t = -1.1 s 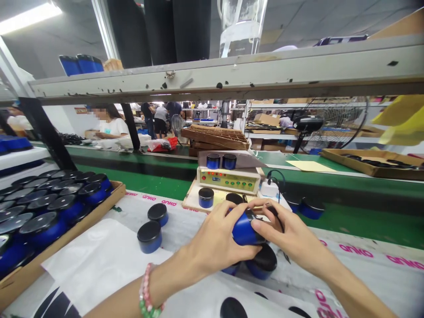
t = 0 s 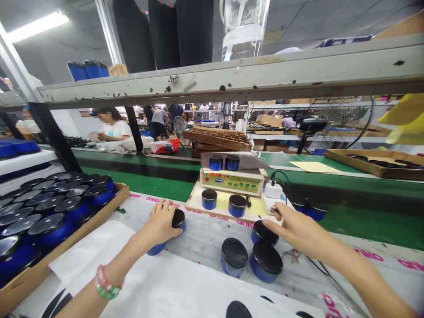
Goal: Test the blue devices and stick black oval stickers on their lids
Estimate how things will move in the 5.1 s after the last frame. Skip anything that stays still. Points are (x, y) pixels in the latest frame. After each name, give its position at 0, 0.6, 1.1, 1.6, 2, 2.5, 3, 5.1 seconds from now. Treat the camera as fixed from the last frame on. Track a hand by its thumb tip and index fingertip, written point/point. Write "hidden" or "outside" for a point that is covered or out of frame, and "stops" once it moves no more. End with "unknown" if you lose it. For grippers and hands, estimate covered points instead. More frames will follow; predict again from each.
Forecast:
blue device with black lid: (237, 205) (237, 205) (237, 205) (236, 204) (228, 199) (238, 202) (251, 169) (246, 165)
blue device with black lid: (234, 256) (239, 239) (238, 242) stops
black test cable with plug: (277, 213) (261, 222) (256, 224) (272, 233) (281, 202) (280, 200) (277, 209) hidden
left hand: (179, 229)/(179, 209) (247, 260)/(245, 221) (221, 206)/(219, 188) (221, 203)/(217, 187) (237, 211)/(228, 186) (246, 217)/(239, 190) (221, 211)/(217, 187) (228, 212)/(228, 195)
right hand: (265, 219)/(276, 222) (255, 227)/(262, 229) (249, 226)/(262, 232) (237, 204)/(244, 202) (232, 196)/(231, 189) (239, 194)/(239, 191) (248, 167)/(258, 169) unknown

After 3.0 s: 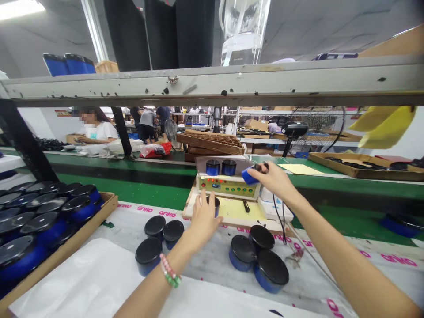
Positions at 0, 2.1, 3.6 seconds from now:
blue device with black lid: (251, 175) (243, 169) (243, 169)
black test cable with plug: (278, 215) hidden (293, 227)
left hand: (221, 219)/(215, 194) (228, 220)/(227, 202) outside

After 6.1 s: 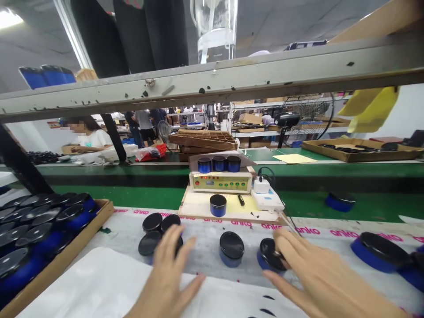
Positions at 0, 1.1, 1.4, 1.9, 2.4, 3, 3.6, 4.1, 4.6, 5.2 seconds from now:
blue device with black lid: (231, 248) (241, 239) (241, 241) (242, 242) (243, 245) (252, 243) (190, 228) stops
blue device with black lid: (270, 254) (263, 245) (263, 245) (263, 245) (263, 245) (263, 245) (268, 243) (256, 235) (265, 241) (255, 249)
black test cable with plug: (286, 216) (291, 221) (292, 223) (292, 223) (288, 225) (293, 227) (292, 217) (296, 228) (310, 233) (300, 218)
blue device with black lid: (340, 201) (340, 201) (340, 201) (340, 201) (340, 201) (340, 201) (340, 201) (340, 201) (340, 201) (313, 201)
left hand: (194, 271)/(195, 238) (250, 258)/(240, 220) (250, 261)/(241, 221) (251, 257)/(243, 222) (258, 264)/(235, 213) (251, 251)/(256, 213) (194, 240)/(197, 220) outside (254, 265)/(249, 240) (252, 264)/(256, 237)
right hand: (268, 274)/(267, 249) (259, 243)/(260, 242) (261, 243)/(262, 243) (261, 242)/(265, 243) (253, 248)/(249, 242) (245, 225)/(251, 231) (269, 252)/(276, 245) (273, 245)/(263, 222) (290, 257)/(308, 246) (272, 197)/(275, 197)

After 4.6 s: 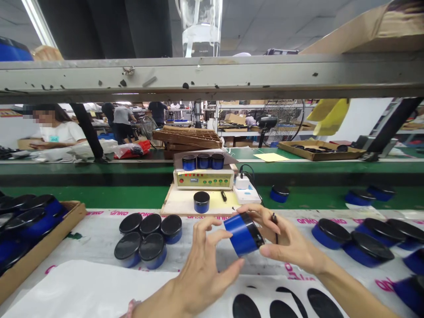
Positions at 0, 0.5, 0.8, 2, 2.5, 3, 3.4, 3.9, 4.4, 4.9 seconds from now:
blue device with black lid: (243, 233) (236, 241) (235, 242) (233, 239) stops
blue device with black lid: (189, 163) (189, 163) (189, 163) (189, 163) (189, 163) (195, 165) (200, 167) (208, 175) (210, 178) (210, 179)
black test cable with plug: (274, 221) (272, 211) (289, 229) (324, 250) stops
black oval sticker: hidden hidden hidden hidden hidden (220, 181) (211, 163) (208, 172) (210, 175) (212, 177)
left hand: (233, 255)/(229, 233) (232, 256)/(236, 230) (231, 255)/(236, 230) outside outside unknown
right hand: (263, 245)/(278, 234) (251, 192)/(254, 192) (275, 190)/(281, 189) unknown

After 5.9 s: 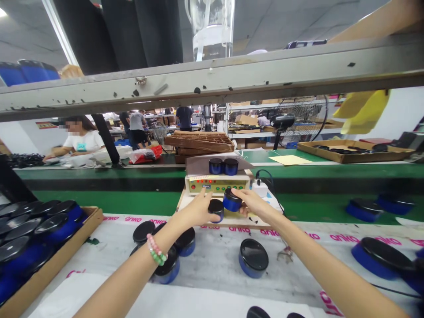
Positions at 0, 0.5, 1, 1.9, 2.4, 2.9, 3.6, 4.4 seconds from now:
blue device with black lid: (215, 210) (207, 200) (221, 217) (215, 210) (215, 210) (215, 210) (215, 210) (220, 204)
blue device with black lid: (253, 257) (253, 257) (253, 257) (253, 257) (253, 257) (267, 272) (221, 265) (204, 270)
black oval sticker: (233, 194) (232, 203) stops
black oval sticker: (260, 313) (260, 313) (260, 313) outside (314, 265) (279, 243) (217, 234) (218, 201)
left hand: (222, 218)/(218, 192) (214, 211)/(207, 191) (235, 233)/(237, 211) (227, 270)/(237, 262) (252, 280)/(248, 244) (281, 300)/(277, 255) (218, 288)/(231, 255) (225, 218)/(220, 195)
right hand: (230, 188)/(231, 198) (227, 199)/(229, 201) (225, 216)/(212, 209) outside (325, 267)/(334, 275) (288, 237)/(269, 236) (227, 232)/(219, 239) (229, 194)/(230, 202)

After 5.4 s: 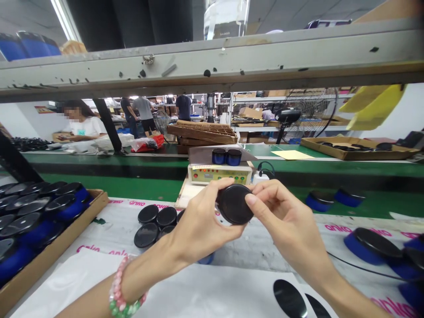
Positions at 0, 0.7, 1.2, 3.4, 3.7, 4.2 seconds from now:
blue device with black lid: (234, 157) (234, 157) (234, 157) (283, 254) (283, 254) hidden
blue device with black lid: (233, 204) (232, 206) (218, 194) (252, 225) stops
blue device with black lid: (219, 156) (219, 156) (219, 156) (219, 156) (247, 258) (253, 262)
black oval sticker: (235, 203) (233, 205) (218, 188) (252, 222) stops
black oval sticker: hidden hidden hidden (354, 303) (271, 253) (258, 255)
left hand: (241, 221)/(235, 181) (240, 221)/(236, 183) (224, 193)/(226, 184) (262, 285)/(247, 245) (269, 281)/(253, 237) (270, 286)/(254, 240)
right hand: (249, 195)/(258, 206) (239, 196)/(267, 208) (231, 166)/(231, 155) (348, 279)/(358, 291) (280, 239)/(285, 256) (267, 244)/(270, 257)

